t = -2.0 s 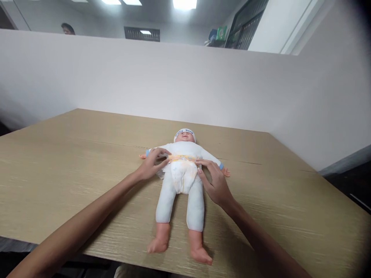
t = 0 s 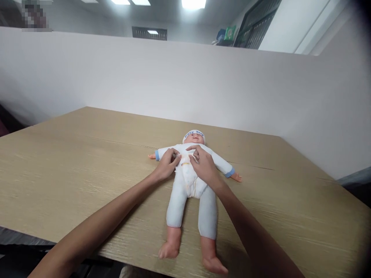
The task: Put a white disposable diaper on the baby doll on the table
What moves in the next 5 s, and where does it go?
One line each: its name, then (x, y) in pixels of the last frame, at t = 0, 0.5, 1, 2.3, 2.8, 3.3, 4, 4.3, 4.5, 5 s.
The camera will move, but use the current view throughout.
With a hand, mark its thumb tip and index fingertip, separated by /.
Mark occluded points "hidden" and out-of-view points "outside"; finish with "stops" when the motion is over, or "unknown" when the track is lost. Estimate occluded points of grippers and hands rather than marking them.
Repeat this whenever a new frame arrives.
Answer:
left hand: (182, 154)/(179, 157) (189, 203)/(184, 203) (193, 192)/(181, 192) (189, 192)/(182, 186) (187, 191)/(181, 183) (190, 185)/(188, 185) (188, 184)/(188, 182) (187, 183)/(185, 184) (186, 185)/(184, 184) (173, 160)/(172, 149)
right hand: (193, 155)/(188, 151) (201, 208)/(201, 210) (199, 194)/(204, 200) (203, 194)/(208, 191) (204, 192)/(207, 193) (206, 191)/(209, 192) (205, 191)/(205, 197) (205, 192)/(207, 196) (209, 195)/(207, 196) (219, 166)/(223, 154)

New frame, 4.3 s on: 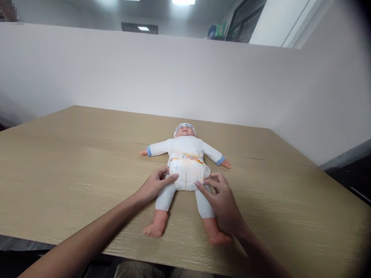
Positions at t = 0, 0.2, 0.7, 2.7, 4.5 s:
baby doll in white clothes: (186, 166) (186, 166) (186, 167) outside outside
white disposable diaper: (187, 172) (188, 172) (188, 172) (188, 172) outside
left hand: (179, 174)/(177, 176) (178, 176)/(176, 176) (166, 154)/(165, 143) outside outside
right hand: (197, 181)/(199, 186) (200, 185)/(199, 186) (211, 158)/(215, 146) outside unknown

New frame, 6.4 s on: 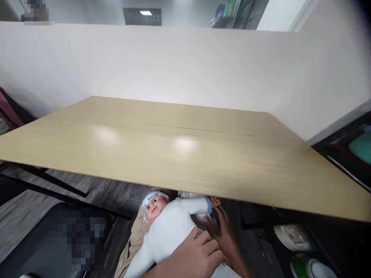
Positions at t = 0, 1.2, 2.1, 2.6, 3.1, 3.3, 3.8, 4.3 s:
baby doll in white clothes: (180, 239) outside (200, 206) (191, 158) (190, 131) (190, 126) stops
right hand: (208, 214)/(212, 203) (212, 239)/(201, 216) (228, 185)/(229, 179) (214, 152)/(218, 152) (211, 131)/(213, 128) (210, 127)/(212, 123) (212, 128)/(216, 120) (216, 130)/(218, 126)

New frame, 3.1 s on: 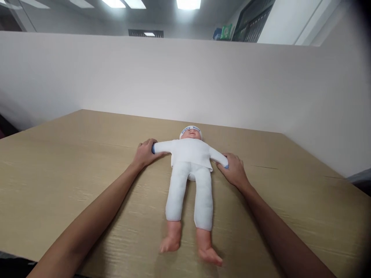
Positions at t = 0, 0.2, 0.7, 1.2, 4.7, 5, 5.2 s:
baby doll in white clothes: (191, 166) (192, 157) stops
left hand: (166, 152)/(157, 144) (165, 147)/(158, 139) (165, 148)/(159, 142) (156, 149)/(153, 144) unknown
right hand: (218, 162)/(220, 157) (217, 156)/(219, 149) (219, 155)/(223, 145) (225, 160)/(226, 154) (236, 270)/(233, 261) (247, 261)/(247, 258) (257, 259)/(249, 254)

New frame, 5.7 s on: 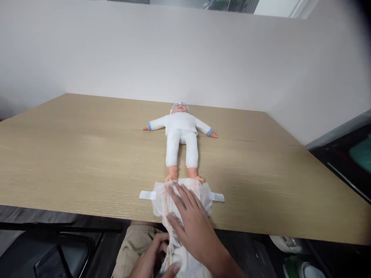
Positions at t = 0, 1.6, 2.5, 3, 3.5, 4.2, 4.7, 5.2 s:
baby doll in white clothes: (181, 133) (180, 121) (179, 120) (177, 120) (178, 125) (179, 134) (180, 147) (180, 147)
white disposable diaper: (182, 228) (182, 197) (178, 168) (177, 156) (178, 157) (178, 157) (178, 158) (180, 147)
left hand: (177, 263)/(175, 238) (203, 129)/(204, 121) (193, 108)/(193, 101) (193, 108)/(194, 102) (194, 124)/(195, 115) (153, 164)/(167, 159) (165, 168)/(169, 162) (170, 142)/(169, 145)
right hand: (170, 215)/(166, 190) (169, 181)/(169, 163) unknown

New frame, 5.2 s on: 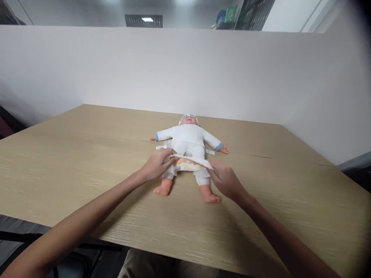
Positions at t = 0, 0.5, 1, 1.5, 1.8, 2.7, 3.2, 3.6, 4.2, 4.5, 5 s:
white disposable diaper: (188, 162) (189, 147) (189, 164) (187, 168) stops
left hand: (178, 158)/(176, 160) (185, 129)/(183, 135) (174, 142)/(175, 140) (210, 161)/(207, 154) (208, 167)/(207, 153) (195, 153)/(198, 143) (194, 156)/(198, 144) (167, 154)/(167, 151) (162, 160)/(154, 163) (162, 149)/(158, 156) (184, 142)/(182, 151)
right hand: (207, 166)/(201, 167) (199, 134)/(195, 138) (211, 154)/(211, 156) (215, 167)/(220, 170) (215, 168)/(223, 177) (204, 160)/(203, 157) (203, 165)/(198, 153) (206, 161)/(200, 151) (178, 152)/(175, 149) (179, 153)/(176, 146) (178, 149)/(177, 142)

